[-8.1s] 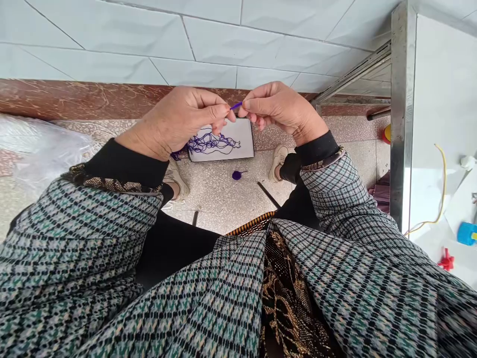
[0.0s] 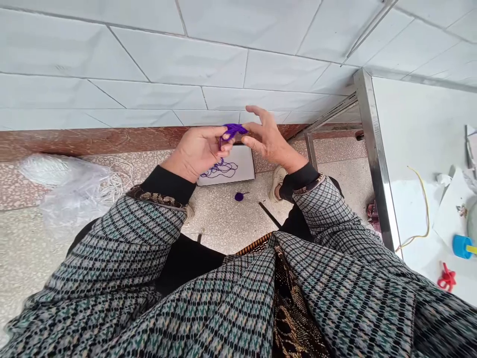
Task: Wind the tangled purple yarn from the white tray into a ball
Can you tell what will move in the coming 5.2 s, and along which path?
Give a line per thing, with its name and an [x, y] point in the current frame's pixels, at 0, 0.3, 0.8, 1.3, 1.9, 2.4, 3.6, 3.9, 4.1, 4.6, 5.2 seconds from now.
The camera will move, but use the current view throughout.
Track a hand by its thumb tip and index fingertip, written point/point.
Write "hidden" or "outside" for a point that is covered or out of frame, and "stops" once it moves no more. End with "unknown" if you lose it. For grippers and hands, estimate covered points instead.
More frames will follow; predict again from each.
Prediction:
purple yarn: [234, 130] [238, 136] [241, 133] [241, 131] [237, 133] [246, 138] [242, 127] [240, 154] [243, 128] [245, 122] [247, 142]
left hand: [230, 133]/[225, 134] [240, 141]/[240, 138] [239, 139]/[244, 131] [237, 135]/[237, 133] [241, 130]/[232, 133] [233, 133]/[236, 139] [241, 152]/[239, 158] [234, 139]/[235, 146] [243, 151]/[242, 158] stops
right hand: [235, 139]/[238, 137] [237, 122]/[231, 134] [235, 118]/[240, 132] [235, 114]/[241, 123] [227, 127]/[242, 128] [234, 136]/[248, 135] [237, 123]/[246, 128] [236, 154]/[242, 149] [240, 127]/[245, 128] [240, 124]/[251, 124] [246, 145]/[250, 139]

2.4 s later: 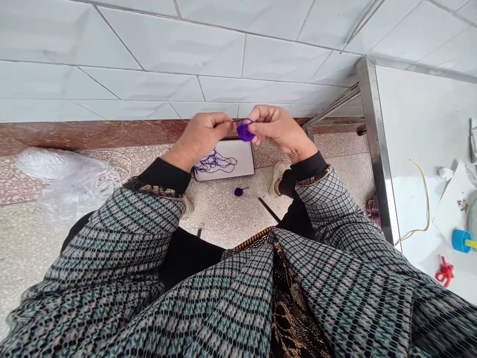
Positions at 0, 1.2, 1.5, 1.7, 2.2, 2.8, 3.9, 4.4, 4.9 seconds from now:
purple yarn: [245, 131] [241, 120] [239, 148] [241, 121] [244, 115] [246, 136] [243, 147] [267, 137] [243, 125]
left hand: [232, 126]/[234, 133] [240, 146]/[238, 152] [232, 133]/[234, 140] [242, 146]/[241, 153] [243, 149]/[243, 156] [241, 146]/[241, 154] [237, 140]/[237, 147] [240, 148]/[240, 154] [240, 137]/[250, 116]
right hand: [232, 129]/[247, 128] [236, 116]/[244, 121] [235, 148]/[241, 143] [239, 120]/[244, 121] [238, 117]/[249, 117] [245, 139]/[249, 132] [236, 144]/[245, 137] [252, 134]/[265, 127] [239, 121]/[250, 118]

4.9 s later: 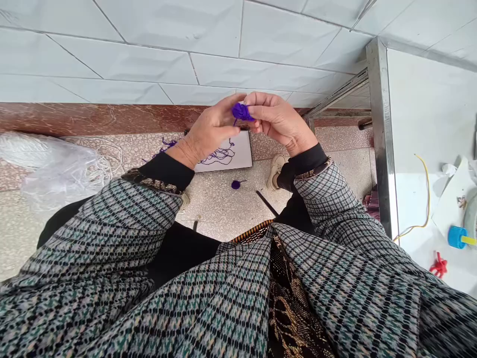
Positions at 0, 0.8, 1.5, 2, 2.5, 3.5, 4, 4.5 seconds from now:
purple yarn: [241, 112] [241, 117] [240, 122] [239, 123] [228, 101] [243, 122] [246, 123] [247, 114]
left hand: [238, 125]/[249, 104] [241, 132]/[244, 140] [239, 128]/[243, 134] [245, 117]/[236, 120] [241, 102]/[231, 120] [239, 122]/[235, 128] [243, 136]/[242, 142] [245, 141]/[241, 147]
right hand: [237, 107]/[249, 104] [244, 117]/[249, 114] [234, 120]/[243, 118] [232, 118]/[241, 118] [235, 103]/[238, 101] [241, 123]/[243, 120] [247, 124]/[246, 119] [247, 118]/[249, 112]

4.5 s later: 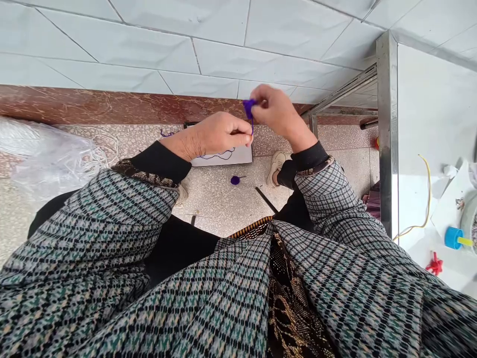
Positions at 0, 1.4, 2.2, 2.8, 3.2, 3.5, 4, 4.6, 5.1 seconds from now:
purple yarn: [250, 107] [254, 97] [249, 137] [309, 47] [251, 95] [256, 96] [257, 84] [257, 89] [261, 77]
left hand: [246, 136]/[242, 142] [251, 143]/[239, 148] [244, 129]/[233, 135] [244, 130]/[240, 141] unknown
right hand: [249, 112]/[251, 106] [251, 100]/[255, 97] [249, 134]/[248, 125] [228, 61]/[264, 98] [240, 91]/[254, 86] [254, 100]/[259, 94] [249, 91]/[257, 87] [251, 97]/[256, 88] [250, 85]/[259, 79]

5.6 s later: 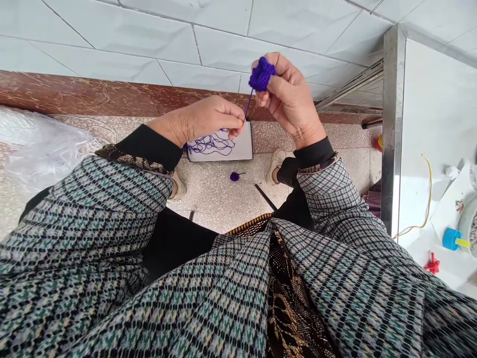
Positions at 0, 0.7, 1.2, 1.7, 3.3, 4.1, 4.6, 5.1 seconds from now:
purple yarn: [262, 76] [250, 109] [318, 64] [306, 59] [246, 94] [238, 101] [247, 104] [262, 102]
left hand: [242, 128]/[235, 135] [249, 134]/[241, 138] [236, 135]/[227, 136] [185, 123]/[180, 105] [239, 125]/[239, 135] unknown
right hand: [250, 86]/[261, 78] [252, 114]/[249, 105] [304, 61]/[307, 62] [271, 83]/[278, 69] [240, 100]/[251, 90] [231, 102]/[239, 97] [239, 106]/[245, 98] [246, 103]/[256, 93]

